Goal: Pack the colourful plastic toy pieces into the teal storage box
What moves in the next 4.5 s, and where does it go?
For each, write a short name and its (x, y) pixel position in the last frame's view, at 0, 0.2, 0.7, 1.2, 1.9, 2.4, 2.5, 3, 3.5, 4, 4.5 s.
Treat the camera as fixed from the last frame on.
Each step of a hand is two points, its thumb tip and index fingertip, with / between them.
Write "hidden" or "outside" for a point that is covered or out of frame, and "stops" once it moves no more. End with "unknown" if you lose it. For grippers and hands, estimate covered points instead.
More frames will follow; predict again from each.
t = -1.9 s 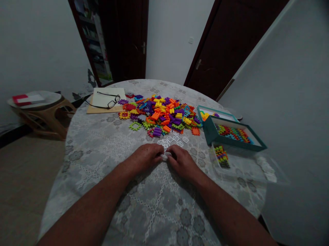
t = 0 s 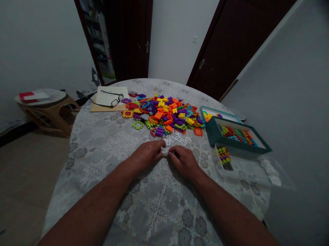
first stack of white plastic pieces: (165, 152) (165, 153) (167, 153) (167, 153) (167, 154) (165, 155) (166, 153) (164, 149) (195, 145) (288, 172) (271, 179)
left hand: (161, 155)/(164, 150) (161, 156)/(162, 155) (161, 156)/(163, 155) (162, 156)/(163, 155) (163, 158)/(162, 156) (162, 157)/(163, 155) (161, 156)/(163, 154) (164, 152)/(166, 144) (166, 152)/(166, 145) (166, 152)/(166, 148) (166, 151)/(165, 148)
right hand: (171, 154)/(168, 154) (173, 152)/(169, 149) (171, 155)/(172, 153) (174, 153)/(168, 151) (173, 153)/(170, 150) (171, 153)/(171, 153) (171, 153)/(170, 153) (162, 155)/(162, 147) (197, 151)/(193, 145) (290, 175)/(283, 171) (299, 177)/(288, 170)

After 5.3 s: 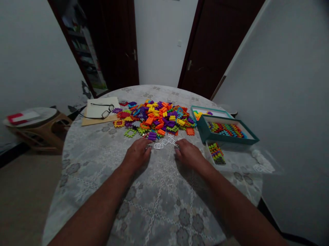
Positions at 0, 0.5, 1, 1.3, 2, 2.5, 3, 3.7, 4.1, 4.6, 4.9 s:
second stack of white plastic pieces: (159, 146) (159, 146) (159, 146) (162, 147) (162, 146) (164, 148) (165, 148) (165, 149) (166, 149) (166, 151) (166, 151)
right hand: (177, 151)/(176, 147) (175, 147)/(176, 145) (174, 150)/(173, 146) (170, 150)/(167, 143) (170, 149)/(169, 149) (170, 150)/(167, 151) (169, 150)/(167, 151) (168, 151)/(168, 150) (169, 151)/(167, 148) (180, 143)/(180, 142) (180, 144)/(181, 142)

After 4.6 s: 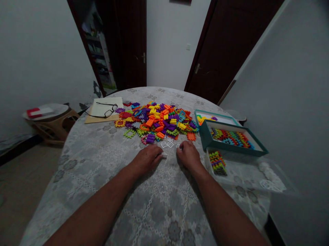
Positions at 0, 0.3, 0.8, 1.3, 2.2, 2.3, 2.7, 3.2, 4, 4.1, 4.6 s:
right hand: (179, 149)/(180, 148) (180, 149)/(181, 147) (181, 151)/(181, 149) (182, 153)/(181, 149) (171, 157)/(163, 154) (173, 153)/(167, 148) (173, 149)/(173, 147) (172, 149)/(172, 144) (172, 144)/(171, 146) (168, 148)/(167, 150) (170, 153)/(162, 151)

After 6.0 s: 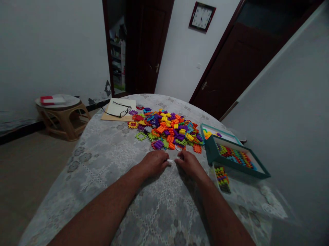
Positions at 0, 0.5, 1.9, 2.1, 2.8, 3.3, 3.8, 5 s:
second stack of white plastic pieces: (170, 161) (170, 161) (190, 163) (247, 176) (285, 205) (283, 205) stops
left hand: (166, 164)/(167, 164) (168, 163)/(167, 163) (166, 159)/(168, 152) (166, 159)/(167, 153) unknown
right hand: (177, 160)/(178, 158) (178, 156)/(179, 158) (190, 167)/(188, 162) (249, 180)/(246, 177) (294, 212)/(285, 206) (285, 203)/(273, 193) (179, 190)/(175, 185) (170, 171)/(167, 170)

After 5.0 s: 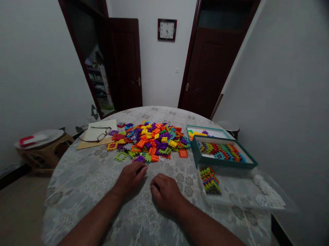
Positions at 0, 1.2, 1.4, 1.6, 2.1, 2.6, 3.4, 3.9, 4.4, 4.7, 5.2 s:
heap of colourful toy pieces: (143, 143) (145, 145) (147, 145) (148, 145) (149, 151) (155, 158) (152, 161) (153, 156) stops
left hand: (146, 168)/(146, 169) (127, 133)/(123, 129) (133, 134)/(131, 132) (135, 136)/(132, 133) (141, 148)/(137, 142) (155, 164)/(153, 154) (136, 161)/(141, 155) (143, 161)/(150, 156) (153, 163)/(155, 162) (146, 158)/(148, 158) (146, 159)/(148, 157)
right hand: (154, 188)/(151, 188) (160, 182)/(156, 182) (164, 175)/(162, 166) (167, 172)/(167, 159) (162, 175)/(165, 160) (165, 173)/(167, 160) (169, 172)/(170, 166) (170, 172)/(171, 165) (164, 174)/(162, 167) (162, 179)/(159, 172) (163, 181)/(159, 174)

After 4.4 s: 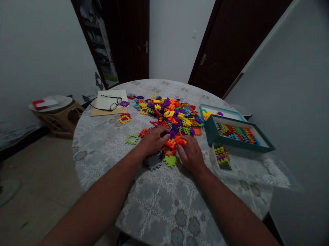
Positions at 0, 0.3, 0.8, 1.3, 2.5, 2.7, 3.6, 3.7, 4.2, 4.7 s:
handful of orange and purple ridged pieces: (177, 140) (175, 142) (175, 140) (176, 140) (177, 143) (175, 143) (181, 145) (189, 140) (217, 108) (212, 112)
left hand: (169, 136)/(170, 136) (161, 131)/(163, 131) (161, 131)/(162, 130) (168, 140)/(169, 138) (174, 146)/(180, 136) (173, 147)/(179, 138) (172, 144)/(182, 132) (161, 130)/(161, 117) (142, 120)/(142, 121) (143, 117)/(145, 117)
right hand: (179, 147)/(178, 140) (176, 151)/(174, 145) (177, 152)/(174, 147) (181, 146)/(181, 137) (176, 147)/(176, 146) (175, 148)/(176, 145) (178, 148)/(178, 139) (187, 143)/(185, 135) (214, 111)/(215, 107) (213, 103)/(212, 102)

